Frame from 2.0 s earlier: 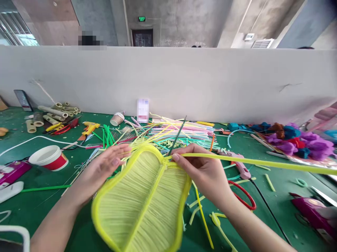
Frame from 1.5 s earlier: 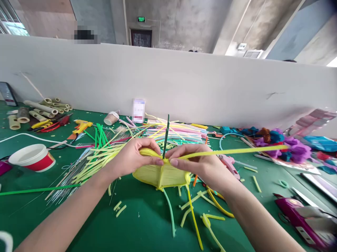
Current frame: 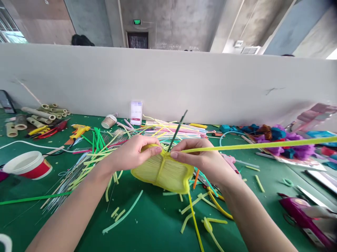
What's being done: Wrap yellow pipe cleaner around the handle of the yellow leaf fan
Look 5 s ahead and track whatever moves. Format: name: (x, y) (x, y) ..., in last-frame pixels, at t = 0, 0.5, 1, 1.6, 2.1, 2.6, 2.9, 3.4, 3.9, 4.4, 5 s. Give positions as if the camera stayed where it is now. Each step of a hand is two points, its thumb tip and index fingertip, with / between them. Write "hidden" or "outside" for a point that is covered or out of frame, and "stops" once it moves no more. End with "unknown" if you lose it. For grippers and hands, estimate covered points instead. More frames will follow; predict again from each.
yellow leaf fan with green wire handle: (162, 172) (161, 198) (173, 192) (156, 175) (169, 175) (168, 179) (165, 171) (179, 165) (159, 192) (174, 218) (169, 170)
yellow pipe cleaner: (253, 146) (248, 167) (243, 192) (268, 170) (250, 151) (262, 193) (268, 168) (269, 160) (275, 156) (218, 143) (281, 188)
left hand: (164, 150)/(159, 157) (157, 167)/(156, 170) (181, 175)/(171, 152) (170, 171)/(171, 164) (157, 128)/(171, 139) (175, 156)/(171, 136) (168, 157)/(171, 155) (172, 142)/(167, 132) (173, 160)/(175, 155) (177, 181)/(172, 174) (184, 169)/(185, 146)
right hand: (169, 154)/(173, 157) (160, 172)/(159, 167) (172, 150)/(173, 154) (173, 162)/(172, 165) (166, 161)/(168, 161) (170, 145)/(171, 148) (173, 151)/(174, 153) (178, 147)/(179, 150) (172, 152)/(174, 156) (181, 173)/(179, 170) (180, 145)/(178, 147)

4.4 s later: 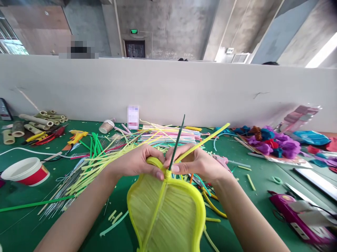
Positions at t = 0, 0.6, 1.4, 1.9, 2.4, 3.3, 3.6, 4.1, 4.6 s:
yellow leaf fan with green wire handle: (164, 210) (161, 169) (163, 200) (161, 167) (156, 171) (169, 201) (169, 201) (170, 179) (159, 178)
yellow pipe cleaner: (201, 143) (250, 179) (212, 140) (247, 153) (233, 154) (199, 141) (201, 139) (235, 146) (211, 137)
left hand: (167, 178)/(164, 173) (172, 166)/(175, 147) (177, 167)/(176, 165) unknown
right hand: (170, 170)/(169, 168) (171, 146)/(169, 148) (163, 167)/(166, 167) (174, 142)/(174, 145) (167, 146)/(168, 148) (171, 157)/(174, 158) (166, 152)/(167, 151) (171, 144)/(170, 146) (167, 155)/(170, 157)

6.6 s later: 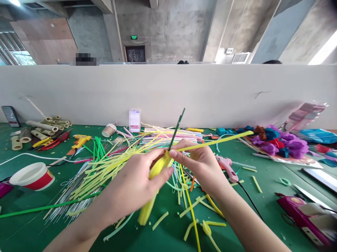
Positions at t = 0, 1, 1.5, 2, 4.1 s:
yellow leaf fan with green wire handle: (157, 178) (165, 168) (167, 208) (170, 169) (181, 210)
yellow pipe cleaner: (215, 142) (234, 149) (196, 143) (223, 139) (197, 141)
right hand: (169, 152)/(167, 154) (171, 148)/(170, 150) (171, 162)/(173, 162) (173, 145)/(172, 148) (169, 158)/(169, 161)

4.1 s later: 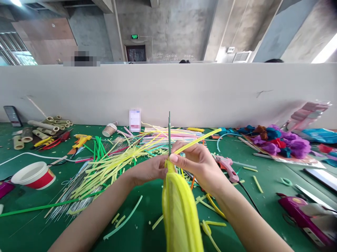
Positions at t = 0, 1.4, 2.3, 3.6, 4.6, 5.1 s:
yellow leaf fan with green wire handle: (180, 210) (174, 173) (183, 198) (181, 165) (194, 180) (173, 178)
yellow pipe cleaner: (197, 141) (227, 150) (214, 144) (228, 149) (223, 137) (206, 136)
right hand: (169, 158)/(169, 160) (178, 146)/(175, 149) (173, 155)/(177, 159) (181, 142)/(181, 143) (184, 143)/(183, 148) (177, 146)/(175, 145)

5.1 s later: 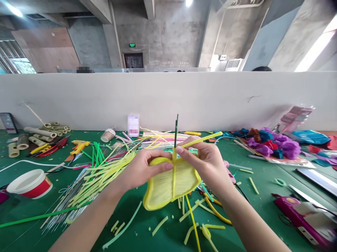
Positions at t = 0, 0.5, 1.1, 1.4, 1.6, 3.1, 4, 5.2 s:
yellow leaf fan with green wire handle: (172, 181) (164, 208) (182, 201) (170, 181) (175, 211) (180, 180) (188, 196) (176, 185)
yellow pipe cleaner: (201, 140) (189, 148) (201, 144) (199, 141) (191, 144) (198, 145) (192, 139) (197, 139)
left hand: (175, 164)/(176, 160) (174, 162)/(174, 174) (184, 180)/(186, 167) (169, 158)/(164, 163) (172, 160)/(173, 178) (177, 159)/(178, 145) (177, 157)/(173, 146) (177, 159)/(182, 146)
right hand: (175, 150)/(172, 149) (171, 158)/(167, 162) (175, 150)/(172, 152) (181, 152)/(174, 146) (178, 154)/(171, 154) (172, 152)/(172, 154) (175, 147)/(175, 152) (179, 145)/(179, 148)

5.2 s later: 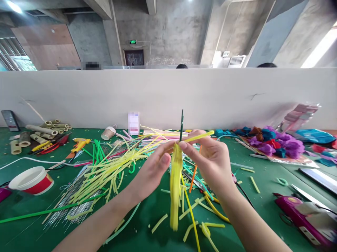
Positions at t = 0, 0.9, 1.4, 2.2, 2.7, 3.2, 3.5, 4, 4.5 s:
yellow leaf fan with green wire handle: (176, 183) (173, 214) (183, 187) (190, 198) (175, 186) (174, 217) (178, 183) (168, 179) (167, 187)
yellow pipe cleaner: (198, 137) (184, 144) (189, 140) (188, 139) (193, 139) (183, 149) (190, 140) (185, 142) (184, 139)
left hand: (177, 157)/(182, 144) (171, 156)/(175, 171) (185, 167)/(189, 157) (180, 161)/(177, 152) (179, 163)/(178, 159) (182, 168)/(185, 187) (192, 183)/(192, 149) (177, 163)/(177, 162) (176, 159)/(177, 152)
right hand: (179, 143)/(179, 146) (174, 152)/(174, 160) (178, 145)/(179, 153) (178, 146)/(180, 153) (183, 145)/(186, 150) (179, 153)/(176, 160) (179, 147)/(184, 153) (182, 143)/(183, 149) (182, 140)/(183, 146)

